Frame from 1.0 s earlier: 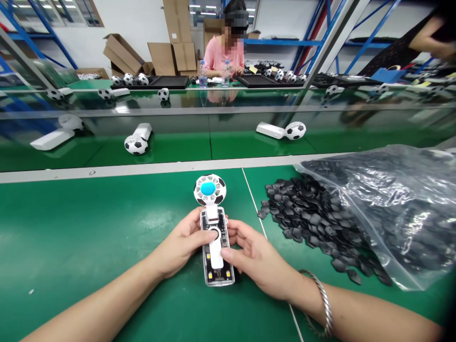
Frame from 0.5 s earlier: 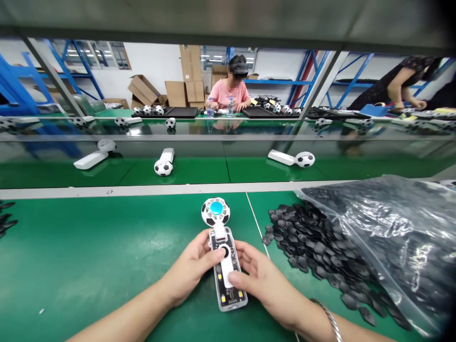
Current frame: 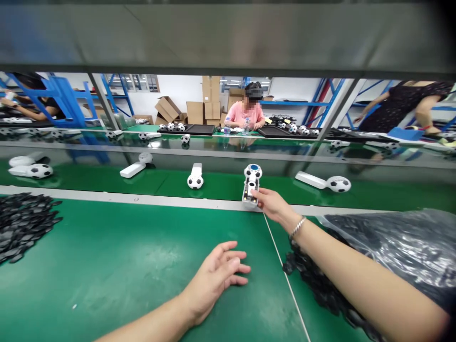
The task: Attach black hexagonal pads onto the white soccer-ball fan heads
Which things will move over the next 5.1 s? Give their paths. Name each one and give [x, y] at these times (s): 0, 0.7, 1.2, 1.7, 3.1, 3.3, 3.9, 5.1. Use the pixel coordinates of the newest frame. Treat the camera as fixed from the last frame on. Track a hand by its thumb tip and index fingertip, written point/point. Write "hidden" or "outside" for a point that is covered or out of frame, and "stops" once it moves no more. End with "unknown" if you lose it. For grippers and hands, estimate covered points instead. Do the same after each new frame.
soccer-ball fan with clear handle and blue center: [252, 186] [272, 184] stops
white soccer-ball fan: [137, 165] [137, 165] [165, 163] [180, 167] [295, 295] [296, 296] [295, 293] [281, 281]
black hexagonal pad: hidden hidden hidden hidden [268, 283] [265, 287] [262, 285] [243, 279]
left hand: [239, 257]/[239, 245] [244, 268]/[243, 251] [176, 176]/[160, 166] [177, 174]/[172, 174] [263, 291]/[255, 238] [267, 296]/[256, 241] [267, 290]/[258, 254] [256, 301]/[261, 253]

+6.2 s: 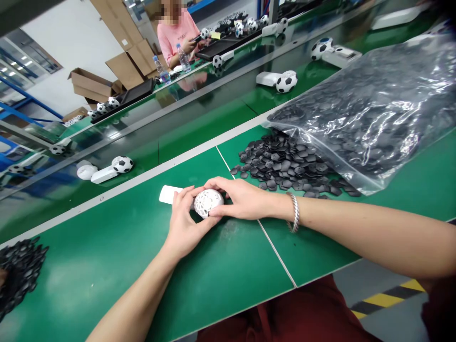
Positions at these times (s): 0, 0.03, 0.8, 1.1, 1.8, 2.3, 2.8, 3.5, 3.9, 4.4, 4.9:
white soccer-ball fan: [197, 200] [197, 200] [202, 201] [206, 193] [204, 193] [204, 193] [211, 195] [208, 195] [208, 188] [212, 191] [213, 190]
black hexagonal pad: [209, 212] [210, 211] [211, 219] [203, 215] [203, 216] [202, 215] [203, 220] [196, 218] hidden hidden hidden
black hexagonal pad: hidden hidden hidden [222, 192] [218, 210] [217, 207] [220, 213] [212, 216] [198, 212] [200, 216] [200, 216]
black hexagonal pad: hidden hidden hidden hidden hidden hidden hidden hidden [221, 189] [213, 211] [216, 206]
left hand: [218, 213]/[206, 190] [218, 213]/[206, 190] [224, 219]/[211, 190] [217, 220]/[214, 187] [223, 217]/[214, 188] [220, 212]/[214, 188] [225, 217]/[218, 194] [218, 219]/[212, 195] [211, 212]/[203, 186] [215, 217]/[210, 190] [219, 210]/[211, 192]
right hand: [212, 210]/[204, 189] [213, 207]/[204, 190] [234, 174]/[233, 174] [226, 191]/[222, 191] [223, 210]/[219, 211] [218, 208]/[212, 191] [222, 177]/[225, 175] [238, 167]/[236, 169] [225, 190]/[220, 189] [217, 208]/[213, 213] [217, 207]/[219, 203]

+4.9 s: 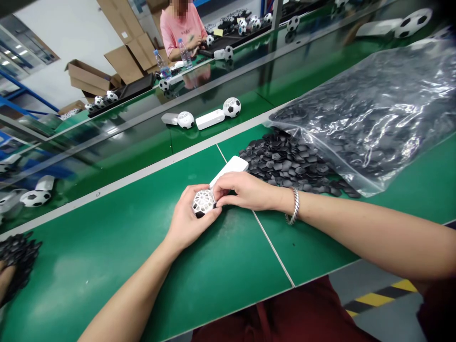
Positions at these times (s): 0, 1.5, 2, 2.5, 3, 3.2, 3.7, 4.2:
white soccer-ball fan: [213, 188] [214, 186] [188, 108] [209, 105] stops
white soccer-ball fan: [180, 119] [180, 119] [180, 119] [256, 69] hidden [240, 171] [199, 203] [208, 195]
left hand: [219, 209]/[211, 190] [208, 207]/[203, 188] [183, 125]/[171, 114] [242, 99]/[244, 87] [231, 119]/[236, 84] [221, 187]/[229, 152] [224, 209]/[220, 173] [226, 202]/[212, 168]
right hand: [217, 205]/[218, 202] [213, 206]/[218, 200] [242, 169]/[243, 165] [239, 173]/[239, 175] [239, 178]/[239, 178] [241, 178]/[240, 179] [242, 172]/[233, 173] [231, 185]/[226, 185]

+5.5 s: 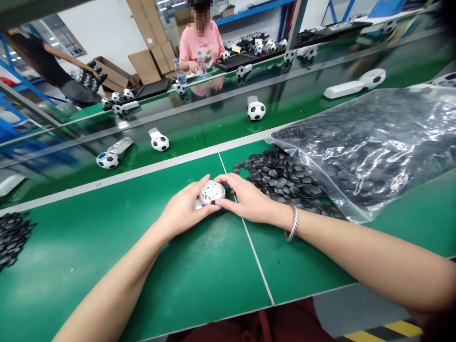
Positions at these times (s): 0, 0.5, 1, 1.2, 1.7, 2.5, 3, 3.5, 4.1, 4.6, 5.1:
white soccer-ball fan: [203, 198] [203, 198] [194, 198] [193, 197] [199, 191] [198, 191] [199, 191] [201, 190] [204, 191] stops
black hexagonal pad: [214, 201] [214, 201] [209, 199] [206, 201] [203, 201] [201, 201] [201, 201] hidden hidden hidden hidden
black hexagonal pad: hidden hidden [236, 188] [236, 188] [230, 184] [219, 201] [216, 203] [213, 207] [203, 212] stops
black hexagonal pad: hidden hidden hidden hidden hidden hidden hidden hidden [235, 190] [224, 206] [222, 210]
left hand: [218, 206]/[211, 176] [219, 207]/[214, 179] [211, 204]/[207, 178] [198, 202]/[207, 177] [195, 197]/[213, 181] [223, 207]/[216, 182] [223, 206]/[216, 183] [222, 212]/[219, 184] [220, 214]/[222, 194] [220, 215]/[225, 194] [221, 215]/[225, 192]
right hand: [218, 201]/[213, 184] [219, 203]/[215, 186] [234, 174]/[232, 171] [238, 182]/[237, 186] [233, 186]/[231, 187] [221, 202]/[216, 196] [218, 202]/[213, 185] [239, 194]/[238, 191] [238, 193]/[235, 196] [228, 205]/[224, 208] [225, 210]/[224, 212]

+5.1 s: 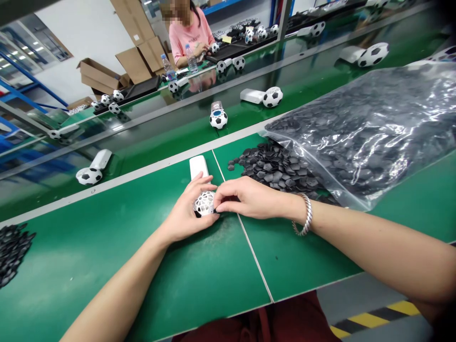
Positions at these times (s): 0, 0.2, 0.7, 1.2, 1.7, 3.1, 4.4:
white soccer-ball fan: [203, 189] [202, 189] [202, 189] [204, 190] [207, 190] [212, 192] hidden
black hexagonal pad: [216, 210] [213, 211] [212, 208] [211, 208] [200, 212] [194, 216] hidden
black hexagonal pad: hidden hidden hidden hidden [234, 198] [208, 211] hidden
left hand: [217, 214]/[219, 191] [219, 217]/[219, 190] [217, 213]/[218, 187] [212, 213]/[215, 185] [208, 218]/[214, 192] [213, 217]/[214, 194] unknown
right hand: [219, 209]/[218, 212] [218, 210]/[218, 213] [216, 207]/[218, 207] [226, 198]/[228, 192] [237, 201]/[236, 199] [213, 209]/[211, 211] [215, 223]/[214, 214]

